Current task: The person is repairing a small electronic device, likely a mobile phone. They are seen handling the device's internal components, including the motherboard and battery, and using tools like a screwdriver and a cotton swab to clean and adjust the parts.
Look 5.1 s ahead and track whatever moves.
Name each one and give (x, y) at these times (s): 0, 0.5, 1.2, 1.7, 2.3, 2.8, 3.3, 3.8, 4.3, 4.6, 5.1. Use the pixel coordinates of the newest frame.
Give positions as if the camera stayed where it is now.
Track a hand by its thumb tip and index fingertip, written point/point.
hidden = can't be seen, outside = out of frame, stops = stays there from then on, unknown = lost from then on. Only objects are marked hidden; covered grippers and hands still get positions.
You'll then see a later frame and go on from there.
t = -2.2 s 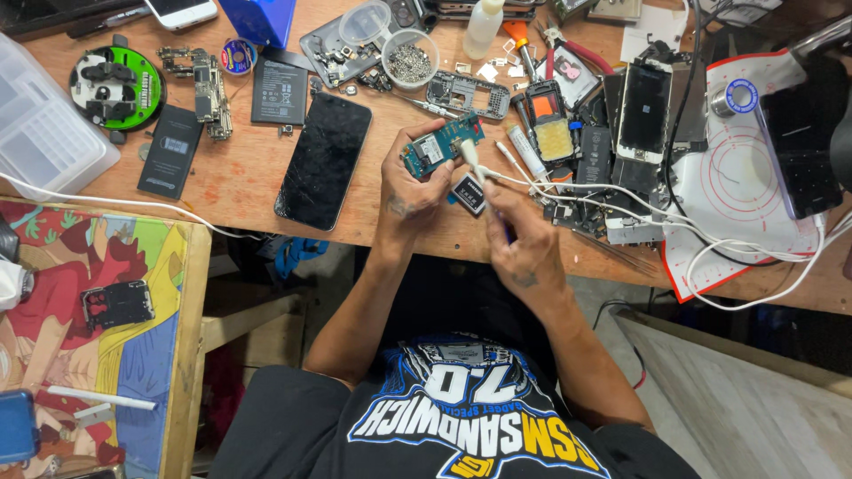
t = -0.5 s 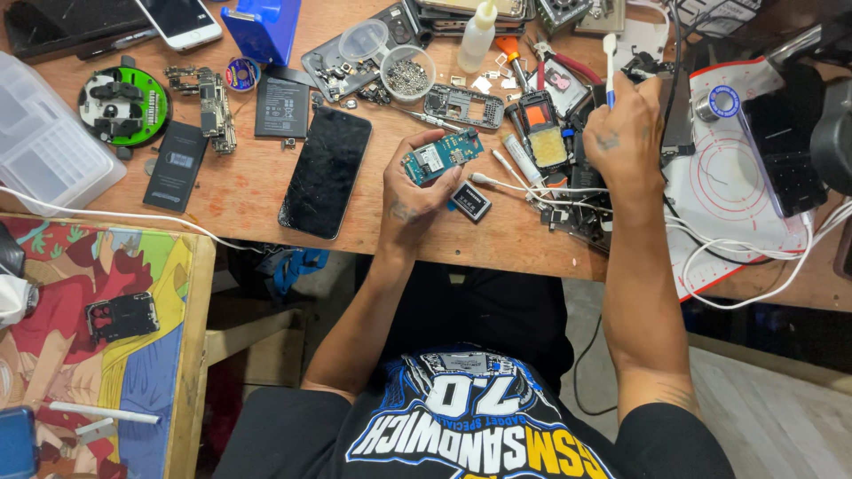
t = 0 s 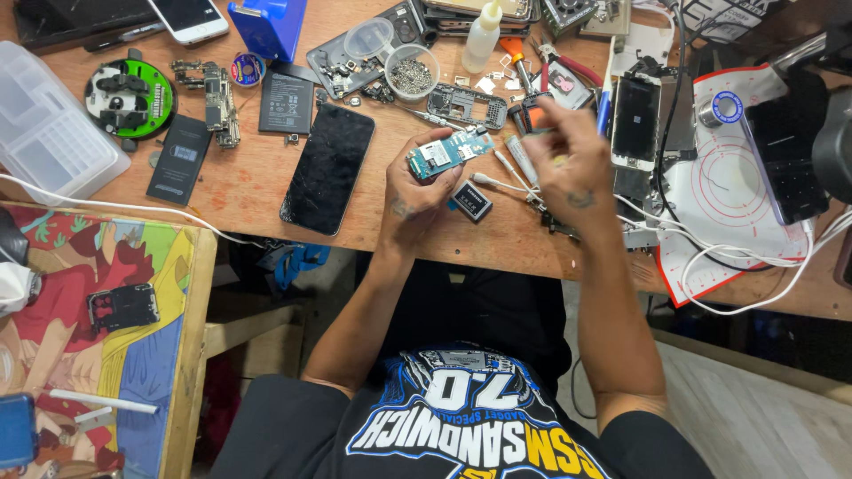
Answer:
teal phone circuit board with screen: (451, 152) (479, 146) (485, 152) (492, 154) (496, 160) (485, 140) (456, 127) (435, 166) stops
small translucent squeeze bottle: (482, 37) (482, 37) (482, 37) (482, 37) (482, 37) (482, 37) (482, 37) (483, 32) (518, 128) (517, 142) (514, 143)
left hand: (460, 169)/(453, 133) (424, 151)/(464, 151) (461, 181)/(464, 143) (468, 180)/(473, 148) (469, 182)/(474, 151) (460, 177)/(462, 138) (431, 162)/(433, 129) (393, 175)/(409, 147) (407, 166)/(415, 146) stops
right hand: (532, 143)/(543, 102) (509, 140)/(506, 129) (526, 124)/(514, 111) (501, 153)/(522, 117) (555, 118)/(536, 122) (530, 134)/(527, 128) (523, 134)/(520, 152) (467, 40)/(495, 16) (518, 141)/(512, 107) (521, 153)/(505, 134) (519, 153)/(499, 137)

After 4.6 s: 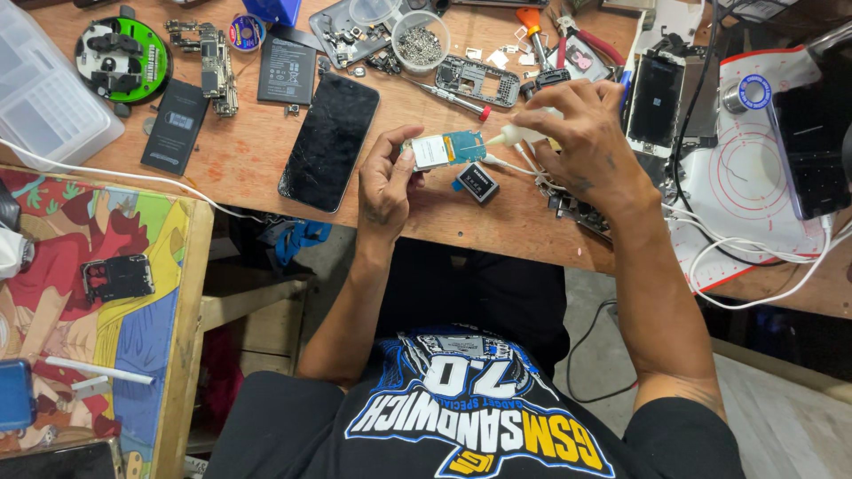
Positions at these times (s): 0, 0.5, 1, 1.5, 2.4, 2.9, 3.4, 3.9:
teal phone circuit board with screen: (446, 149) (447, 148) (448, 147) (451, 149) (452, 147) (462, 142) (487, 151) (652, 253)
small translucent squeeze bottle: (530, 128) (527, 129) (526, 128) (516, 60) (509, 5) (535, 19) stops
left hand: (409, 150)/(420, 128) (409, 149)/(420, 126) (410, 149)/(421, 125) (413, 149)/(427, 130) (412, 151)/(427, 132) (427, 141)/(434, 128) (483, 171)/(467, 135) (637, 267)/(633, 223)
right hand: (534, 140)/(517, 120) (532, 140)/(511, 122) (537, 138)/(510, 121) (502, 80)/(521, 43) (487, 21)/outside (529, 80)/(532, 66) (740, 197)/(735, 198) outside

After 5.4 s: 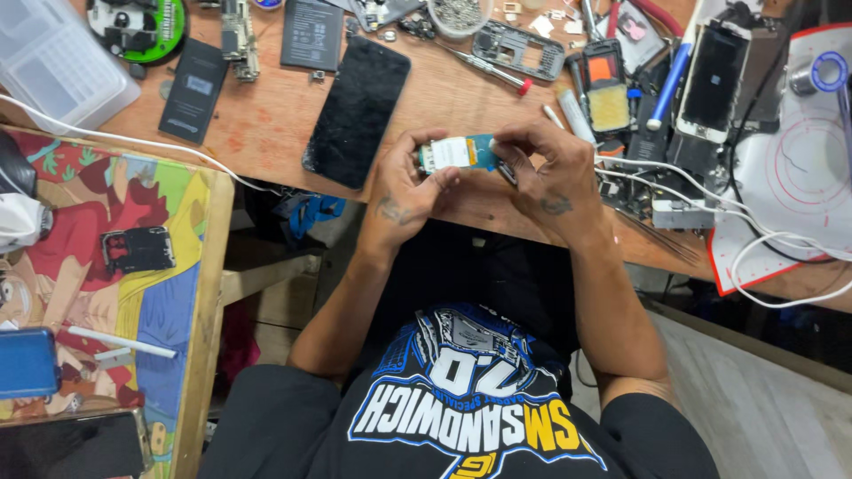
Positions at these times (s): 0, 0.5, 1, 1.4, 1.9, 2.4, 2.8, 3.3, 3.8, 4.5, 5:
teal phone circuit board with screen: (459, 154) (441, 146) (431, 145) stops
small gray cleaning wad: (493, 144) (460, 152) (443, 152) (444, 157) (444, 147) (446, 161) (445, 140) (446, 157) (444, 148) hidden hidden
left hand: (458, 170)/(448, 135) (440, 163)/(420, 130) (432, 165)/(413, 141) (426, 162)/(414, 137) (429, 164)/(412, 139) (431, 166)/(412, 141) (432, 167)/(412, 143) (430, 169)/(413, 145) (430, 168)/(411, 143) stops
right hand: (498, 150)/(500, 137) (467, 155)/(465, 143) (449, 152)/(448, 144) (449, 148)/(453, 142) (451, 148)/(453, 140) (449, 151)/(454, 144) (449, 142)/(457, 136) (448, 148)/(457, 143) (449, 147)/(456, 139) (459, 167)/(444, 145) (451, 192)/(434, 146)

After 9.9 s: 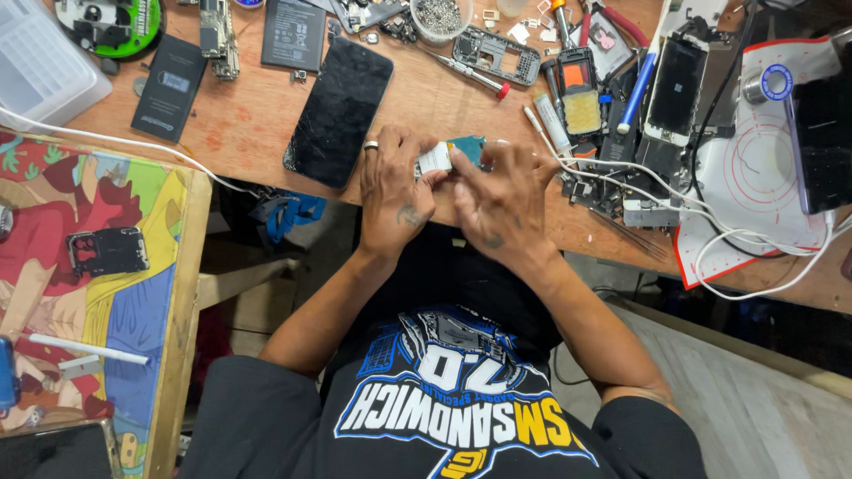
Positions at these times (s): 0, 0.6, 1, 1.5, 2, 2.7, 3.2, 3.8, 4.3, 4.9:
right hand: (464, 183)/(459, 148) (469, 177)/(468, 140) (458, 176)/(457, 139) (464, 195)/(457, 157) (461, 192)/(449, 153) (464, 196)/(450, 153) (482, 187)/(471, 151) (472, 164)/(473, 149) (467, 158)/(472, 151) (464, 179)/(460, 157)

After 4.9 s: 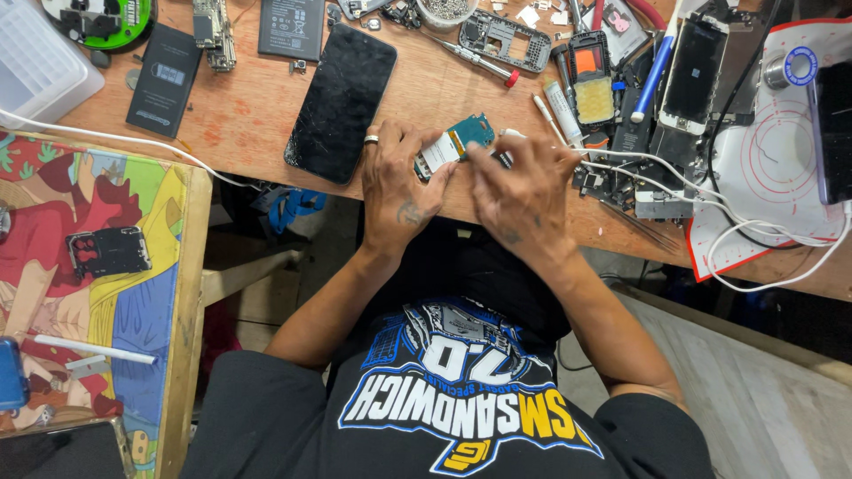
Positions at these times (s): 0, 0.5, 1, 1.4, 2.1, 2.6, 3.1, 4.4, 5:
teal phone circuit board with screen: (454, 146) (451, 147) (453, 146) (452, 150) (451, 150) (450, 147) (483, 138) (499, 173) (503, 169)
left hand: (454, 168)/(437, 134) (451, 167)/(437, 135) (450, 167)/(437, 134) (450, 169)/(438, 136) (450, 170)/(438, 135) (450, 170)/(434, 135) (482, 176)/(456, 137) (463, 131)/(469, 116) (423, 133)/(428, 173)
right hand: (471, 174)/(467, 152) (465, 172)/(453, 136) (474, 179)/(455, 143) (478, 171)/(452, 133) (484, 180)/(458, 137) (520, 131)/(530, 130) (487, 171)/(480, 135) (529, 167)/(492, 152) (534, 167)/(497, 154)

